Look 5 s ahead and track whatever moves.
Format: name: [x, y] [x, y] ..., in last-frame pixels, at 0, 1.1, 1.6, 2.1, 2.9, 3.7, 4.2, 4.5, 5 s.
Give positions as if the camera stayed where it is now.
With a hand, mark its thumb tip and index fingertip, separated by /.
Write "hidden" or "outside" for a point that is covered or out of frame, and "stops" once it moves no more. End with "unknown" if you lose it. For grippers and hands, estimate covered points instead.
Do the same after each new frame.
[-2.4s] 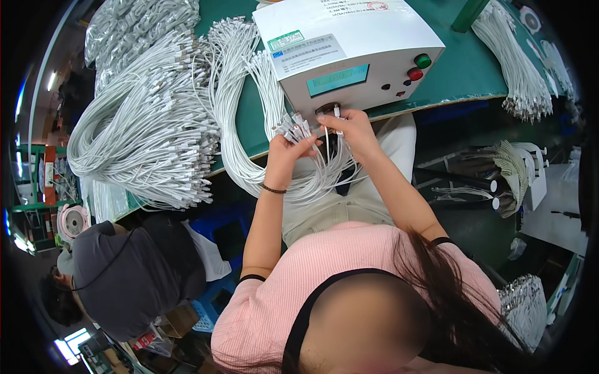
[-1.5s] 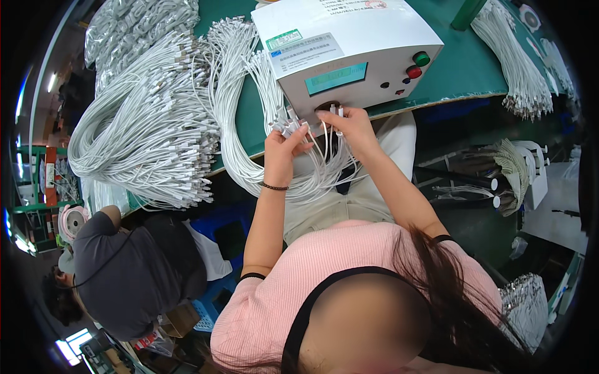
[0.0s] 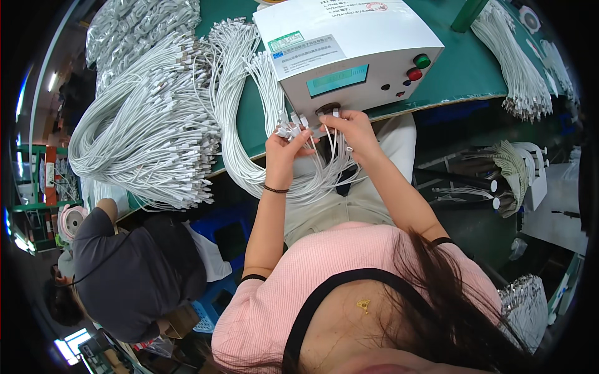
left hand: [307, 133]/[304, 129] [307, 133]/[303, 130] [315, 143]/[316, 138] [305, 132]/[304, 128] [308, 135]/[308, 133] [305, 132]/[306, 129] [314, 140]/[316, 137] [308, 136]/[311, 133] [314, 139]/[315, 137]
right hand: [324, 117]/[322, 120] [322, 115]/[322, 120] [325, 123]/[324, 125] [323, 115]/[321, 118] [323, 115]/[322, 120] [321, 118]/[322, 121] [319, 132]/[319, 133] [324, 123]/[323, 124] [320, 128]/[319, 128]

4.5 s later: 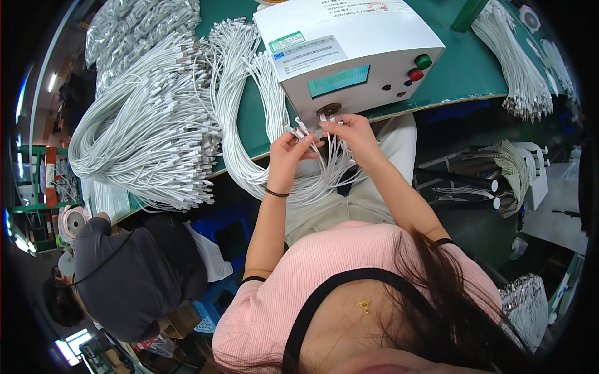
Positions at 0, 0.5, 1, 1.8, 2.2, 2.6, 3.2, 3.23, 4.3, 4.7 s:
bunch of white cables: [273, 101] [273, 101] [273, 101] [273, 101] [273, 101] [273, 101] [273, 101] [273, 101] [272, 97] [287, 154]
left hand: [309, 136]/[312, 133] [315, 139]/[316, 137] [307, 134]/[307, 131] [311, 137]/[313, 136] [310, 134]/[310, 135] [320, 145]/[321, 144] [299, 129]/[303, 127] [300, 129]/[303, 127] [274, 73]/[261, 74] [287, 144]/[294, 141]

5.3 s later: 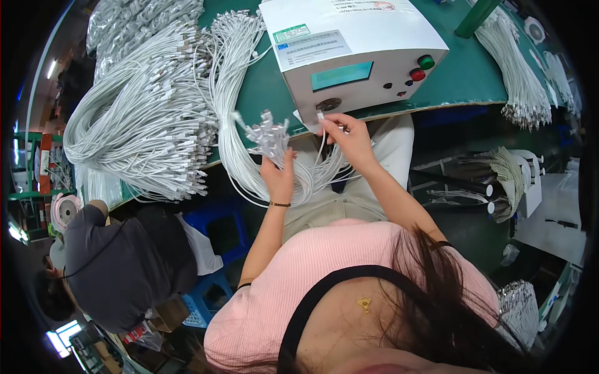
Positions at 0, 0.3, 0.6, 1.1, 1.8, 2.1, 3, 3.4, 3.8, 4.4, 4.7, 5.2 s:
bunch of white cables: [279, 152] [294, 152] [301, 145] [306, 151] [306, 151] [308, 155] [306, 152] [304, 149] [308, 154] [305, 152] [309, 156] [300, 151]
left hand: [295, 151]/[290, 146] [297, 138]/[299, 136] [304, 126]/[303, 124] [310, 134]/[309, 130] [312, 137]/[310, 131] [314, 141]/[314, 135] [310, 135]/[310, 129] [306, 129]/[303, 122] [311, 134]/[310, 129] [307, 128]/[302, 122] [311, 134]/[308, 127] [288, 117]/[290, 113]
right hand: [323, 125]/[319, 124] [326, 119]/[319, 121] [326, 114]/[319, 117] [325, 122]/[321, 123] [321, 120]/[319, 125] [325, 120]/[322, 123] [325, 120]/[323, 121] [324, 112]/[322, 115] [317, 128]/[317, 130] [325, 113]/[322, 118] [319, 127]/[316, 128] [325, 112]/[321, 116]

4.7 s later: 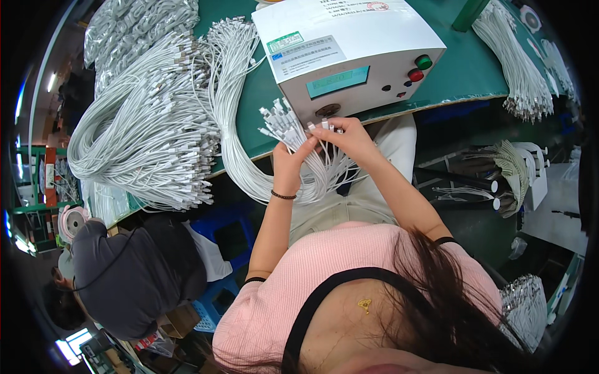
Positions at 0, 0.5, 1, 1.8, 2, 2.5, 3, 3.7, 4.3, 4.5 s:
left hand: [311, 140]/[309, 133] [288, 124]/[290, 120] [293, 130]/[293, 125] [307, 140]/[304, 133] [313, 144]/[311, 136] [308, 140]/[304, 133] [317, 148]/[316, 141] [312, 141]/[310, 134] stops
right hand: [319, 133]/[316, 133] [324, 118]/[321, 121] [322, 125]/[316, 127] [317, 131]/[313, 135] [324, 127]/[319, 129] [324, 119]/[319, 123] [324, 126]/[321, 130] [320, 125]/[319, 129] [323, 117]/[322, 121] [323, 120]/[323, 123]

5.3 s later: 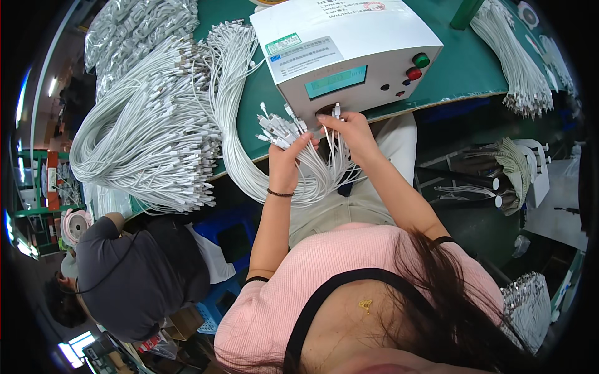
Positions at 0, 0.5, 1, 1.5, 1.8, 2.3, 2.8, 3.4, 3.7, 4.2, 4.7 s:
left hand: [307, 136]/[305, 131] [303, 135]/[304, 133] [305, 137]/[302, 132] [310, 142]/[310, 136] [308, 137]/[303, 132] [312, 141]/[311, 134] [309, 137]/[306, 130] [305, 139]/[306, 135] [304, 137]/[303, 132] [316, 148]/[315, 142] [304, 136]/[302, 132]

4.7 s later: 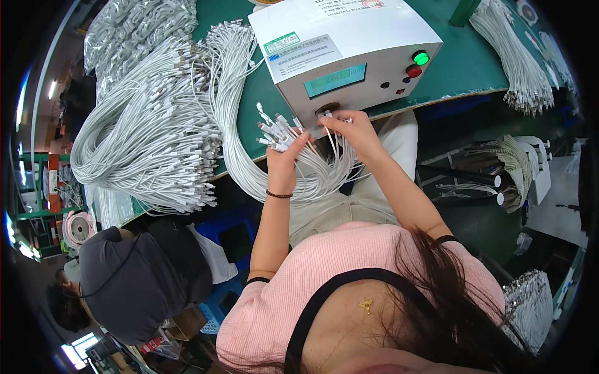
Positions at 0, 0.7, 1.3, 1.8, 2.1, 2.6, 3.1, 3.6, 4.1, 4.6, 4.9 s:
left hand: [304, 136]/[302, 132] [308, 137]/[305, 131] [309, 140]/[309, 136] [307, 137]/[306, 132] [317, 145]/[316, 139] [306, 136]/[304, 131] [310, 140]/[309, 137] [297, 133]/[298, 130] [312, 147]/[308, 139] [310, 143]/[307, 136] [316, 148]/[316, 143]

